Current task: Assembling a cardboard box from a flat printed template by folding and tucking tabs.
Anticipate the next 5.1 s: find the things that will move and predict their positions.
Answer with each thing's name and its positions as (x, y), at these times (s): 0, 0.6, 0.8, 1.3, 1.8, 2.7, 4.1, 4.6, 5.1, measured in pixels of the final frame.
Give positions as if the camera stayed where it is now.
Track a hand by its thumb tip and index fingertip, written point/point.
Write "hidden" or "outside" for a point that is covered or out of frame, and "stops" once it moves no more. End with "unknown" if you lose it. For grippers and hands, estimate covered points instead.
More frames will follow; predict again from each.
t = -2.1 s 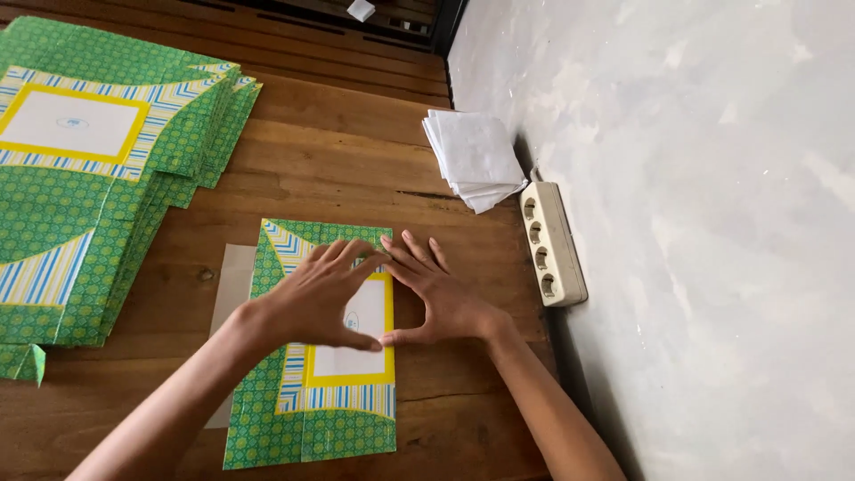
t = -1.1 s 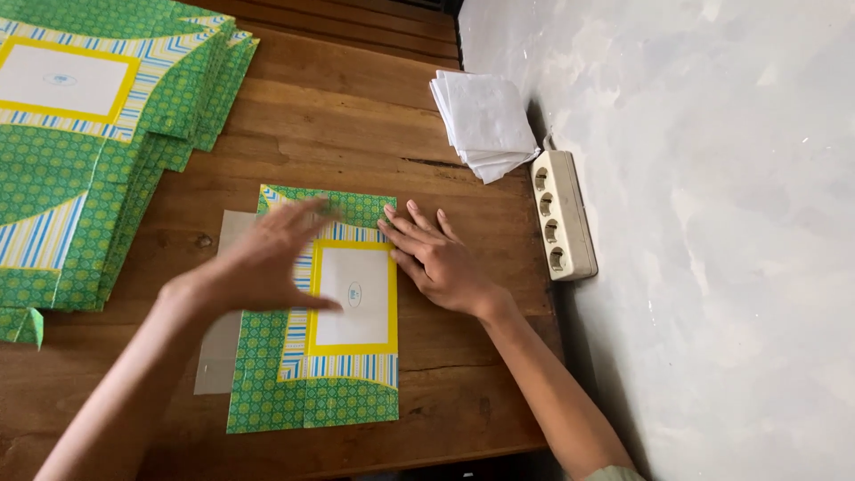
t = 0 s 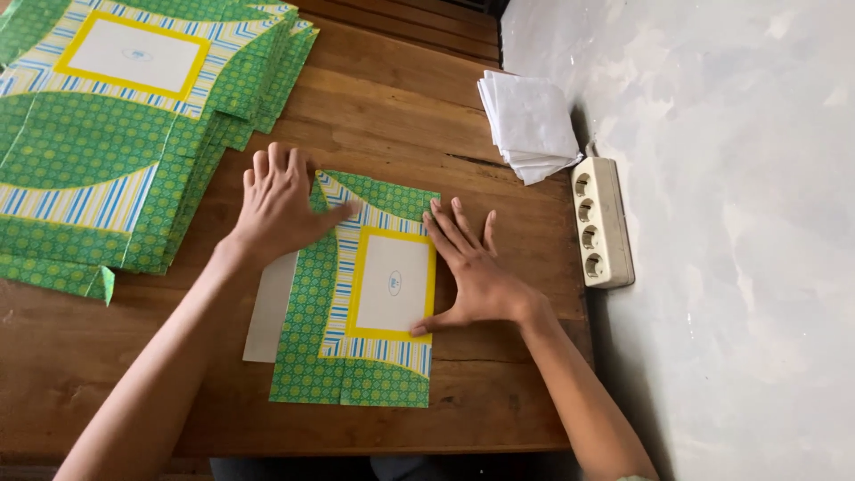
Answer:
green patterned cardboard box template: (353, 291) (359, 267) (371, 252) (380, 262) (383, 266) (369, 263) (428, 278) stops
left hand: (356, 214)/(312, 170) (310, 150)/(303, 137) (304, 106)/(338, 151) (394, 199)/(416, 218) (282, 283)/(259, 194) (283, 141)/(270, 161) (352, 249)/(340, 201) (340, 298)/(344, 198) (360, 236)/(358, 202)
right hand: (408, 336)/(421, 220) (438, 236)/(444, 213) (435, 237)/(430, 247) (510, 196)/(490, 197) (487, 224)/(476, 208) (402, 275)/(412, 232) (383, 293)/(374, 239) (383, 294)/(374, 241) (417, 369)/(380, 340)

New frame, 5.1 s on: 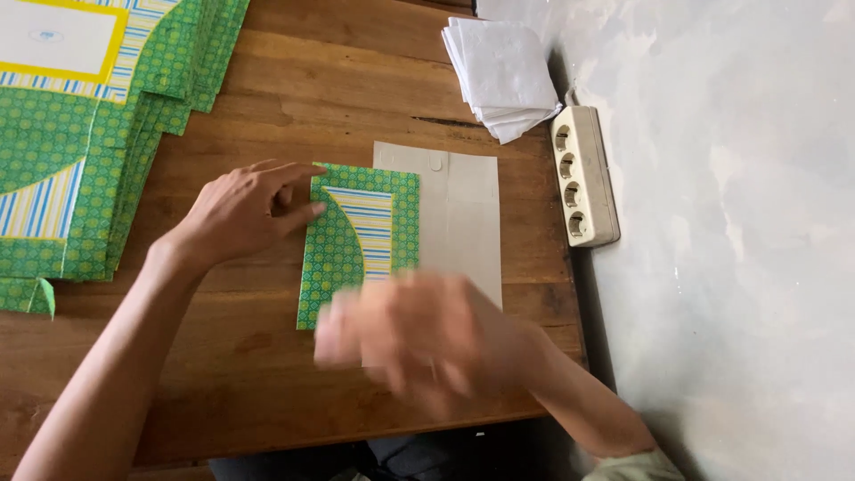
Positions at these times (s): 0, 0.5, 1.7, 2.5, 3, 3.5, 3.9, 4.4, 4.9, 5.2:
green patterned cardboard box template: (401, 247) (408, 254) (404, 261) (401, 259) (398, 259) (400, 259) (400, 262) (409, 261) (422, 257) (422, 256)
left hand: (322, 215)/(318, 178) (318, 211)/(319, 180) (314, 228)/(308, 180) (316, 311)/(303, 187) (313, 207)/(300, 175) (322, 250)/(294, 187) (318, 316)/(315, 182) (320, 265)/(314, 185) (441, 354)/(469, 302) (429, 333)/(423, 291)
right hand: (372, 364)/(330, 335) (415, 425)/(354, 406) (354, 233)/(337, 188) (357, 235)/(341, 188) (355, 235)/(338, 189) (356, 235)/(338, 191) (358, 234)/(342, 188) (431, 173)/(417, 163) (442, 160)/(432, 167) (442, 159)/(431, 166)

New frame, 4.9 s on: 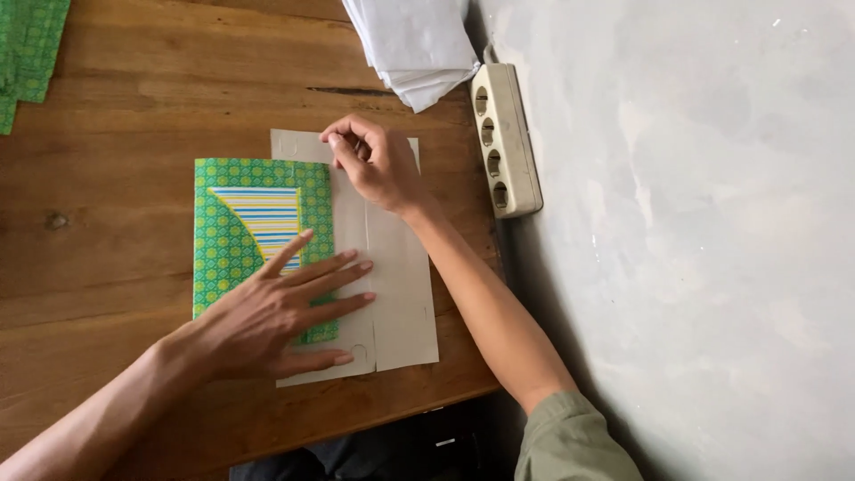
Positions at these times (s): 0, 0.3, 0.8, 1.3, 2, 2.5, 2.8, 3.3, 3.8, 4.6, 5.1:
green patterned cardboard box template: (318, 254) (318, 253) (312, 253) (276, 250) (224, 259) (197, 258) (149, 225) (122, 221) (128, 215) (137, 225) (153, 233)
left hand: (347, 359)/(374, 299) (328, 340)/(320, 292) (312, 343)/(328, 244) (218, 342)/(174, 307) (316, 360)/(308, 238) (317, 392)/(331, 264) (292, 336)/(291, 226) (240, 261)/(266, 237) (219, 215)/(202, 236) (271, 296)/(284, 280) (277, 271)/(264, 223)
right hand: (333, 140)/(324, 149) (332, 139)/(323, 148) (329, 139)/(321, 148) (332, 138)/(322, 148) (327, 141)/(319, 149) (331, 135)/(323, 138) (355, 165)/(348, 161) (377, 253)/(371, 228) (370, 316)/(345, 233) (363, 213)/(356, 198) (294, 244)/(290, 225)

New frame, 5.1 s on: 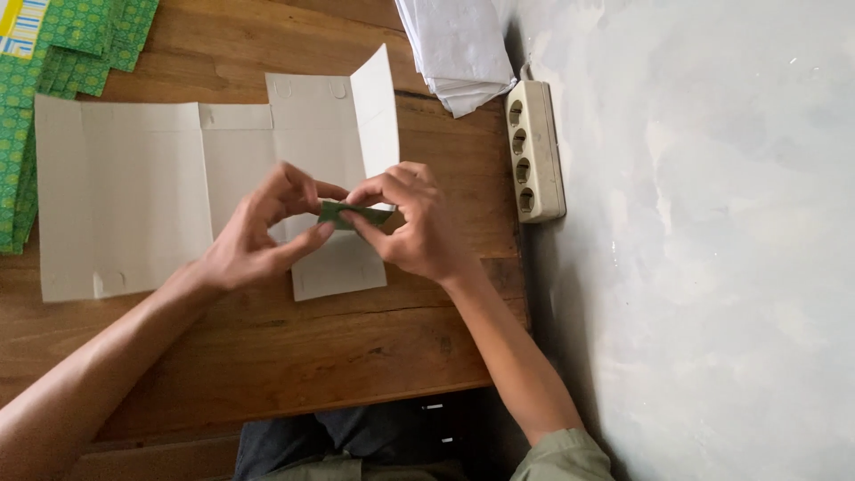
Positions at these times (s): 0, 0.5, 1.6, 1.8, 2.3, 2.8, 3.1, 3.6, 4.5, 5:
green patterned cardboard box template: (234, 190) (226, 175) (207, 165) (204, 166) (201, 166) (201, 167) (205, 165) (206, 164) (205, 159) (204, 155)
left hand: (333, 237)/(326, 194) (332, 185)/(329, 156) (316, 194)/(324, 186) (318, 204)/(328, 194) (319, 208)/(332, 199) (322, 220)/(334, 209) (337, 248)/(341, 226) (332, 245)/(342, 232) (325, 234)/(335, 224) (313, 235)/(323, 228)
right hand: (346, 217)/(348, 199) (383, 278)/(378, 222) (353, 214)/(342, 221) (349, 212)/(344, 218) (348, 209)/(343, 218) (355, 218)/(356, 195) (351, 232)/(364, 210) (347, 229)/(358, 223) (339, 224)/(349, 223) (337, 231)/(344, 229)

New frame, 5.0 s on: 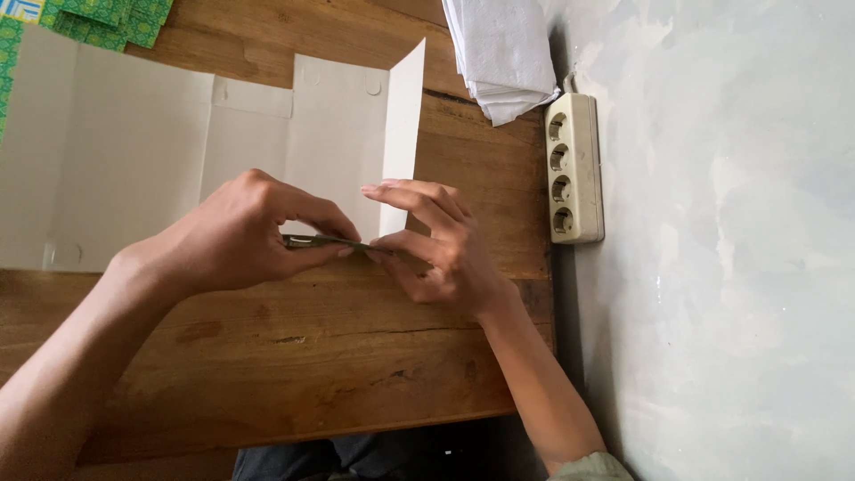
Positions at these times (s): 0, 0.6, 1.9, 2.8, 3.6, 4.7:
green patterned cardboard box template: (234, 160) (270, 192) (303, 216) (354, 214) (379, 207) (419, 196)
left hand: (348, 258)/(359, 249) (353, 323)/(381, 320) (257, 166)/(255, 136) (181, 189)/(274, 155) (269, 223)/(252, 215) (322, 233)/(317, 223)
right hand: (372, 252)/(377, 249) (443, 177)/(464, 129) (360, 245)/(351, 210) (363, 250)/(372, 205) (299, 329)/(315, 281) (343, 259)/(339, 266)

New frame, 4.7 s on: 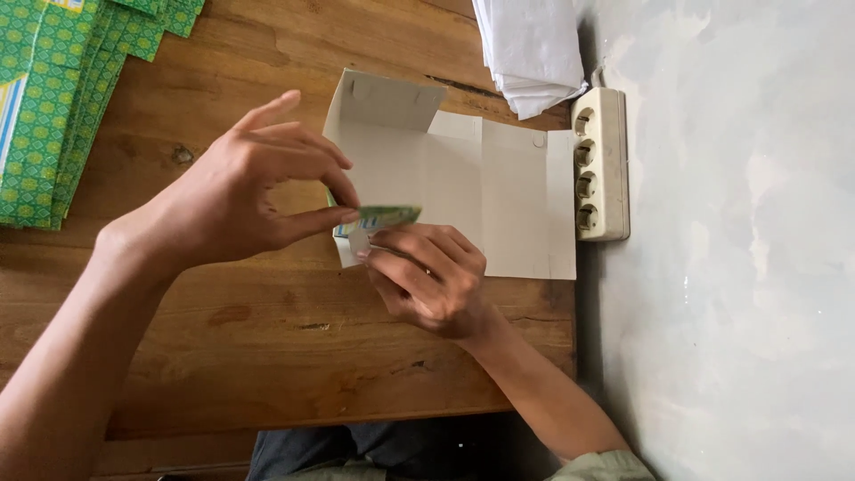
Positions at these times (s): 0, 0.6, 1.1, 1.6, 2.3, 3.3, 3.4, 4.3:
green patterned cardboard box template: (448, 187) (452, 175) (452, 167) (449, 164) (456, 170) (424, 183) (410, 184) (417, 183)
left hand: (352, 221)/(347, 211) (349, 228)/(360, 220) (355, 226)/(363, 217) (351, 231)/(363, 226) (359, 250)/(361, 240) (312, 236)/(339, 213) (288, 219)/(310, 214) (333, 220)/(335, 199)
right hand: (371, 248)/(367, 254) (368, 246)/(375, 256) (372, 248)/(372, 249) (371, 238)/(371, 246) (379, 238)/(392, 243) (371, 267)/(378, 193) (379, 274)/(378, 198) (406, 280)/(391, 213)

